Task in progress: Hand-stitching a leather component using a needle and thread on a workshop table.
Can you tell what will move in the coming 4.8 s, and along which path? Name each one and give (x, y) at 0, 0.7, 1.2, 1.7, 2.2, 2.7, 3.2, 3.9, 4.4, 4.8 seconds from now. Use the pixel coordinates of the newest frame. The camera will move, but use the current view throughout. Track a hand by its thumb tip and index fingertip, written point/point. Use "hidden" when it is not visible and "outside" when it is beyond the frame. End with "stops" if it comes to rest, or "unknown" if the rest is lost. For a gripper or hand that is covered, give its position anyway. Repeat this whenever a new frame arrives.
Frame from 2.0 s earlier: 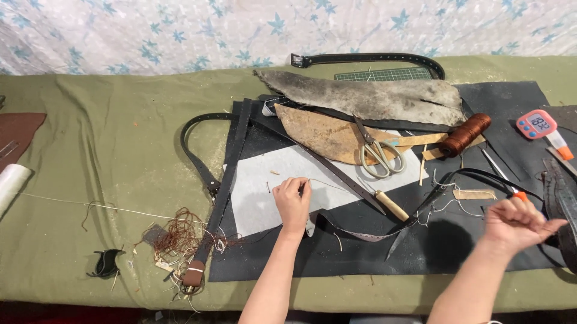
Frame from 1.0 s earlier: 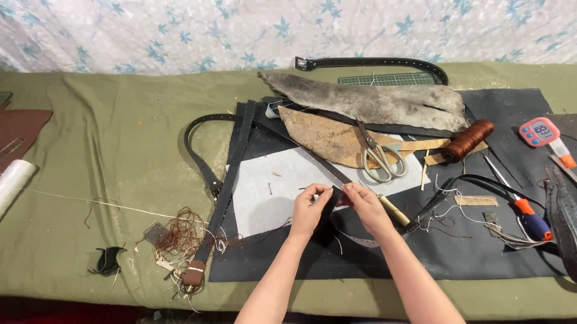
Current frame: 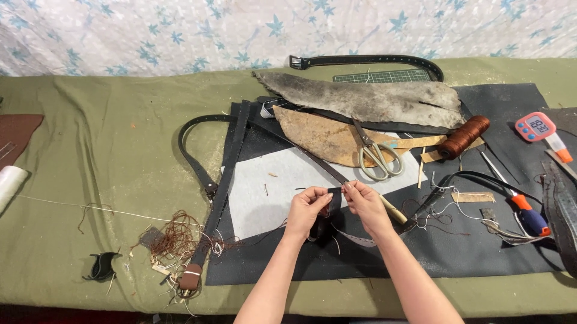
black leather strap with grey underside: (330, 212) (341, 207) (336, 217) (333, 217) (332, 216) (331, 217) (333, 225) (331, 233) (326, 224) (326, 208)
wooden-handled awl: (390, 209) (390, 209) (390, 209) (390, 209) (390, 209) (390, 209) (390, 209) (380, 201) (398, 184) (342, 218)
left hand: (331, 195)/(329, 195) (345, 217)/(345, 210) (334, 197)/(331, 188) (327, 192)/(325, 189) (327, 189)/(324, 189) (324, 188)/(321, 189) (339, 197)/(329, 193) (318, 191)/(321, 184) (315, 188)/(310, 181) (307, 184)/(302, 173)
right hand: (348, 184)/(341, 190) (357, 181)/(353, 180) (345, 186)/(341, 187) (337, 192)/(333, 187) (332, 196)/(327, 190) (332, 196)/(329, 195) (333, 197)/(333, 199) (376, 201)/(384, 190) (390, 188)/(392, 176) (326, 218)/(325, 207)

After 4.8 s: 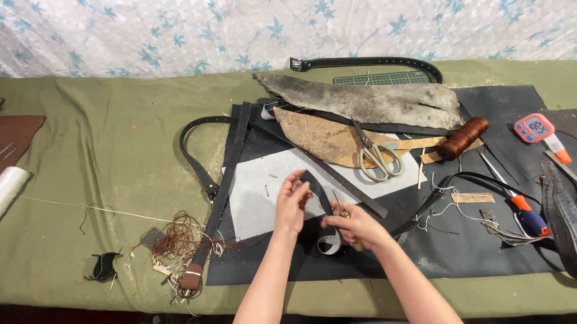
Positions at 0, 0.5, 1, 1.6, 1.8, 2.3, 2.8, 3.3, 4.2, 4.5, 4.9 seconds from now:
black leather strap with grey underside: (326, 207) (357, 185) (365, 207) (391, 213) stops
wooden-handled awl: (343, 214) (457, 176) (520, 178) (345, 217) (354, 227) stops
left hand: (307, 184)/(303, 173) (274, 177)/(265, 168) (309, 185)/(304, 173) (327, 194)/(322, 180) (330, 197)/(327, 181) (326, 195)/(327, 189) (328, 195)/(328, 190) (317, 190)/(325, 189) (324, 193)/(325, 188) stops
right hand: (327, 217)/(326, 206) (443, 179)/(438, 174) (569, 174)/(561, 176) (341, 203)/(334, 184) (340, 204)/(333, 189) (341, 206)/(332, 193) stops

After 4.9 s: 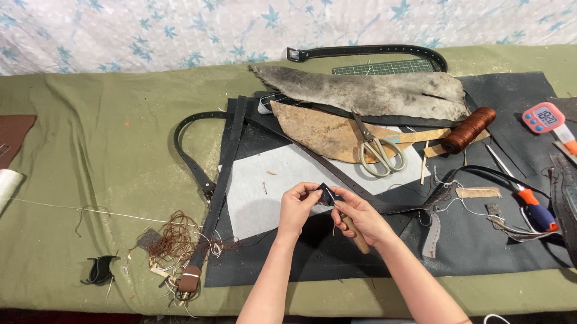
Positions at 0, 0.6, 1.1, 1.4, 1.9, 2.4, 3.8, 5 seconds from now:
black leather strap with grey underside: (389, 209) (390, 209) (384, 207) (382, 209) (380, 206) (379, 207) (370, 207) (371, 207)
wooden-handled awl: (352, 229) (351, 229) (346, 231) (340, 234) (338, 230) (337, 221) (331, 224) (332, 225)
left hand: (325, 192)/(325, 188) (324, 192)/(323, 188) (322, 190)/(324, 191) (327, 196)/(331, 193) (328, 208)/(332, 202) (328, 209)/(335, 204) (310, 204)/(332, 189) (318, 204)/(316, 184)
right hand: (337, 203)/(328, 191) (336, 203)/(328, 189) (334, 201)/(327, 188) (335, 200)/(330, 194) (332, 202)/(329, 202) (336, 204)/(333, 210) (332, 212)/(323, 206) (332, 211)/(328, 202)

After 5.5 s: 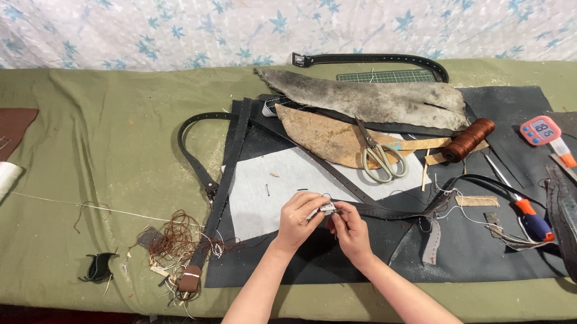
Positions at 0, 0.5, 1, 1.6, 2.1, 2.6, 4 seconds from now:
wooden-handled awl: (334, 229) (336, 232) (341, 242) (342, 242) (345, 243) (342, 233) hidden

